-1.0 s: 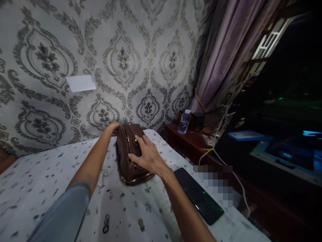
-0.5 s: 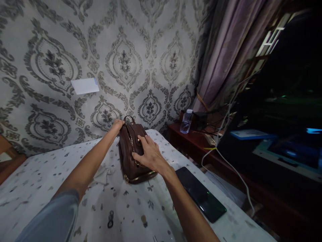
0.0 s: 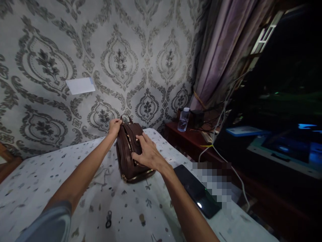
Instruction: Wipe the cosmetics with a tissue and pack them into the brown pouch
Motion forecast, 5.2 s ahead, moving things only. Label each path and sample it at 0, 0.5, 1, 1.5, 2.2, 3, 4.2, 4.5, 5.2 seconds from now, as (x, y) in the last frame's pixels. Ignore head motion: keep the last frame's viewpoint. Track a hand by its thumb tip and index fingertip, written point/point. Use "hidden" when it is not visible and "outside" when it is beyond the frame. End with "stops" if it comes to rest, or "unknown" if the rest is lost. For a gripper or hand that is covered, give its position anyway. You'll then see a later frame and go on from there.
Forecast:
left hand: (123, 121)/(123, 122) (128, 120)/(126, 119) (133, 115)/(131, 115) unknown
right hand: (133, 154)/(136, 137) (132, 154)/(136, 137) (131, 154)/(135, 137) (130, 155)/(134, 138) (127, 150)/(133, 136) (126, 159)/(131, 143) (134, 164)/(133, 148) (139, 165)/(133, 148) (141, 161)/(134, 147)

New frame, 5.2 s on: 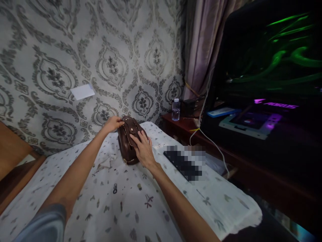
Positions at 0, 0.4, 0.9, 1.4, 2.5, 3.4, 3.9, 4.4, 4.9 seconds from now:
left hand: (125, 123)/(121, 125) (123, 124)/(121, 127) (126, 126)/(125, 126) (135, 123)/(134, 124) unknown
right hand: (137, 145)/(130, 136) (139, 146)/(130, 137) (138, 148)/(132, 136) (140, 144)/(135, 137) (137, 146)/(139, 138) (137, 150)/(129, 143) (137, 153)/(129, 144) (138, 151)/(134, 144) (138, 150)/(134, 144)

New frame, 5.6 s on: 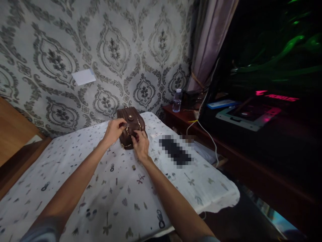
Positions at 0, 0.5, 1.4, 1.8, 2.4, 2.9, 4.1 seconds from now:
left hand: (124, 127)/(128, 126) (125, 130)/(127, 130) (126, 123)/(123, 127) (129, 135)/(128, 138) (140, 121)/(139, 123) (140, 122)/(138, 126) (133, 172)/(138, 172)
right hand: (133, 136)/(133, 131) (136, 133)/(143, 130) (137, 132)/(139, 132) (137, 133)/(141, 132) (136, 132)/(139, 137) (138, 131)/(138, 134) (170, 154)/(177, 143)

